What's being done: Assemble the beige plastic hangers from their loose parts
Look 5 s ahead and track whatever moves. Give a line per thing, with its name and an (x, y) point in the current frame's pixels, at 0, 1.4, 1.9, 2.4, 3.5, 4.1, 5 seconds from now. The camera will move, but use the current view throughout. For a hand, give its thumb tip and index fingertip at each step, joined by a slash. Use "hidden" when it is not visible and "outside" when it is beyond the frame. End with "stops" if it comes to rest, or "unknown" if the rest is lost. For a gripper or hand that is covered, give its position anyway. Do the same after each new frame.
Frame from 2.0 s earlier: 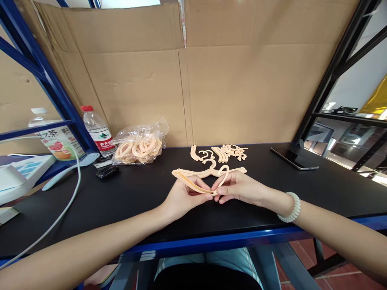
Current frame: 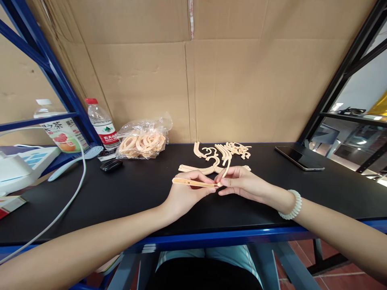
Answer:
beige plastic hanger arm: (193, 183) (191, 172) (193, 168) (186, 168) (187, 170) (190, 175) (190, 175)
beige plastic hanger hook: (229, 163) (222, 162) (219, 160) (211, 159) (209, 160) (207, 175) (208, 174)
beige plastic hanger arm: hidden hidden hidden (229, 148) (215, 150) (217, 158) (227, 163)
left hand: (219, 189)/(214, 186) (218, 184)/(210, 182) (220, 182)/(218, 181) (213, 176)/(209, 176) (214, 180)/(209, 177) (218, 186)/(216, 183) (218, 189)/(216, 184)
right hand: (221, 182)/(218, 183) (217, 174)/(213, 180) (218, 170)/(218, 170) (229, 153)/(226, 153) (231, 158)/(226, 158) (221, 179)/(219, 178) (221, 183)/(216, 181)

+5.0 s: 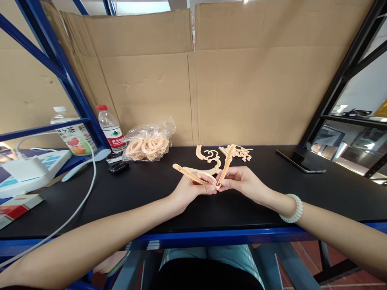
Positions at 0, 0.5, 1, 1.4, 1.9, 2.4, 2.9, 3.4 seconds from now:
beige plastic hanger arm: (192, 176) (189, 174) (187, 171) (186, 171) (190, 169) (193, 170) (198, 180) (199, 176)
beige plastic hanger hook: (209, 176) (206, 169) (205, 165) (204, 162) (207, 160) (218, 154) (218, 162) (218, 161)
beige plastic hanger arm: (227, 165) (221, 161) (216, 160) (215, 157) (219, 155) (232, 173) (234, 179) (233, 176)
left hand: (218, 189)/(216, 185) (217, 183)/(211, 182) (215, 181)/(209, 178) (212, 178)/(209, 176) (213, 176)/(212, 176) (200, 169)/(193, 166) (194, 180)/(190, 180) (190, 173)/(190, 174)
right hand: (221, 184)/(217, 182) (217, 180)/(212, 177) (213, 180)/(212, 178) (211, 177)/(212, 177) (212, 175)/(216, 174) (246, 174)/(248, 170) (247, 180)/(249, 177) (247, 176)/(249, 174)

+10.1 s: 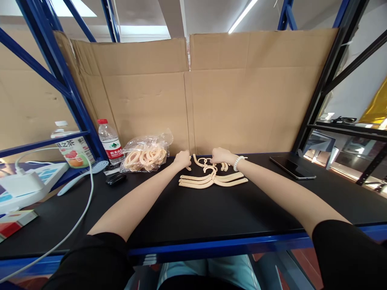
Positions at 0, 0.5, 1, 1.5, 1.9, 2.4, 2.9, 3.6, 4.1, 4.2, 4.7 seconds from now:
beige plastic hanger arm: (187, 165) (195, 160) (192, 175) (191, 182) (192, 183) (193, 185) (192, 183) (192, 183) (190, 178) stops
beige plastic hanger hook: (212, 160) (215, 157) (220, 154) (218, 168) (217, 169) (219, 170) (220, 169) (222, 169) (224, 167) (224, 166) (214, 169)
left hand: (191, 161)/(189, 157) (195, 157)/(195, 156) (198, 171)/(194, 173) (210, 189)/(205, 187) (211, 189)/(206, 188) (208, 190)/(205, 190) (207, 188)/(205, 188) (207, 188)/(203, 188) (208, 183)/(202, 182) (207, 182)/(201, 181) (213, 187)/(206, 186)
right hand: (214, 163)/(214, 163) (215, 160)/(217, 160) (217, 168)/(220, 170) (217, 184)/(213, 184) (216, 184)/(213, 183) (216, 187)/(215, 186) (216, 186)/(214, 184) (212, 185)/(215, 185) (213, 181)/(216, 182) (213, 182)/(215, 183) (215, 175)/(214, 181)

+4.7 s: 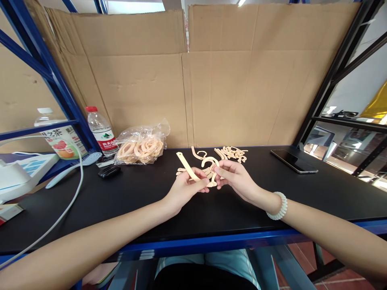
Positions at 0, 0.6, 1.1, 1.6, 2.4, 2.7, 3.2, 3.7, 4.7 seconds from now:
beige plastic hanger arm: (190, 171) (187, 172) (184, 170) (182, 170) (181, 170) (181, 170) (183, 171) (183, 174) (183, 170)
beige plastic hanger hook: (214, 161) (211, 163) (210, 162) (209, 163) (207, 165) (207, 165) (201, 162) (202, 170) (201, 159)
beige plastic hanger arm: (223, 154) (224, 154) (223, 155) (227, 147) (212, 162) (210, 161) (220, 160) stops
right hand: (215, 168)/(214, 174) (224, 159)/(222, 158) (223, 161)/(220, 164) (235, 142)/(232, 144) (222, 166)/(219, 156) (218, 171)/(219, 166) (214, 176)/(212, 170) (215, 179)/(213, 174) (210, 176)/(214, 172)

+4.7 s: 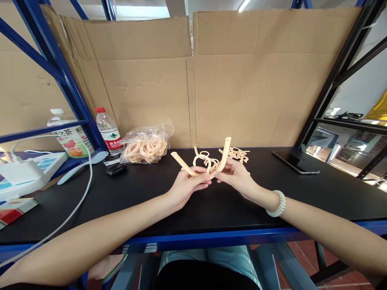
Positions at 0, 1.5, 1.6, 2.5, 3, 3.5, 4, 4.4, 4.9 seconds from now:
beige plastic hanger arm: (187, 168) (198, 181) (198, 180) (199, 176) (197, 175) stops
beige plastic hanger hook: (204, 159) (214, 163) (214, 162) (213, 161) stops
beige plastic hanger arm: (224, 160) (231, 179) (231, 177) (228, 175) (227, 174) (228, 176) (229, 177) (230, 173) (229, 172)
left hand: (212, 175)/(209, 173) (193, 179)/(191, 181) (193, 177)/(189, 178) (206, 184)/(205, 168) (205, 181)/(204, 166) (204, 181)/(203, 165) (192, 171)/(194, 168) (189, 173)/(188, 174) (184, 167)/(186, 167)
right hand: (213, 175)/(216, 171) (240, 179)/(241, 178) (240, 175)/(240, 175) (217, 176)/(216, 167) (222, 174)/(221, 165) (222, 174)/(222, 161) (241, 179)/(241, 173) (241, 173)/(242, 172) (242, 167)/(243, 169)

